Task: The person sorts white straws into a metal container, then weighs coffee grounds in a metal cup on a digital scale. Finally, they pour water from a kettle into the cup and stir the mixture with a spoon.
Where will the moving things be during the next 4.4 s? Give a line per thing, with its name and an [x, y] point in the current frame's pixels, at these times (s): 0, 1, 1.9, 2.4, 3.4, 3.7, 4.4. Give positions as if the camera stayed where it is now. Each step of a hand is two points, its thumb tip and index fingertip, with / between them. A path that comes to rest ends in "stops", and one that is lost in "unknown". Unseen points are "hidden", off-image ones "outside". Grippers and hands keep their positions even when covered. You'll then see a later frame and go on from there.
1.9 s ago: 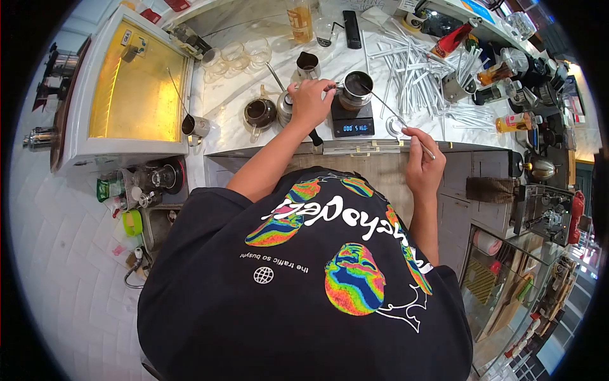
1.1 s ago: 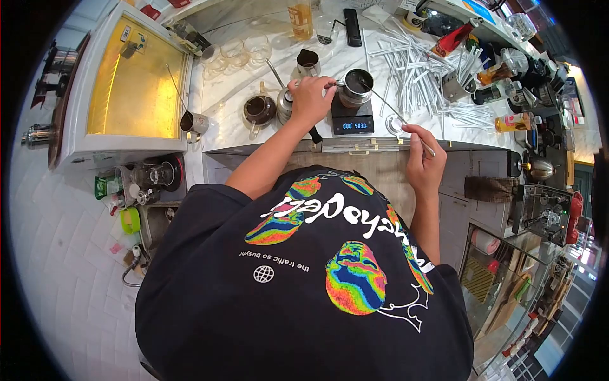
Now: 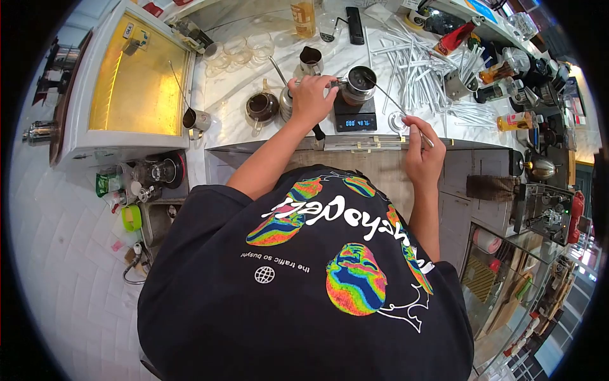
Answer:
long metal bar spoon: [400, 110] [387, 109] [383, 110] [381, 113] [378, 108] [378, 111] [384, 108]
right hand: [411, 128]/[406, 119] [398, 129]/[394, 119] [393, 130]/[390, 120] [392, 134]/[390, 124] [387, 127]/[384, 118] [388, 130]/[385, 121] [393, 127]/[390, 118]

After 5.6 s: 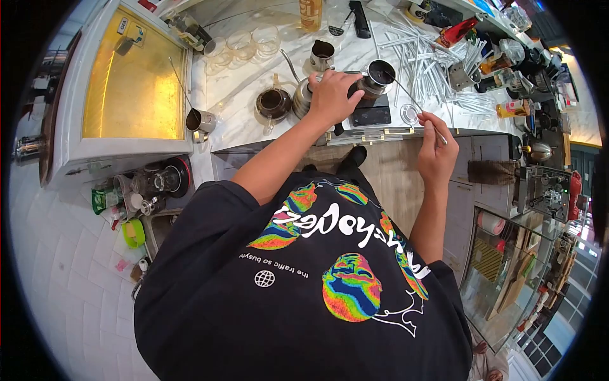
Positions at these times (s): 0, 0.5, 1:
long metal bar spoon: [416, 105] [424, 112] [436, 109]
left hand: [361, 94]/[359, 78] [358, 100]/[356, 84] [324, 116]/[323, 101]
right hand: [427, 123]/[422, 114] [436, 132]/[432, 121] [465, 138]/[457, 127]

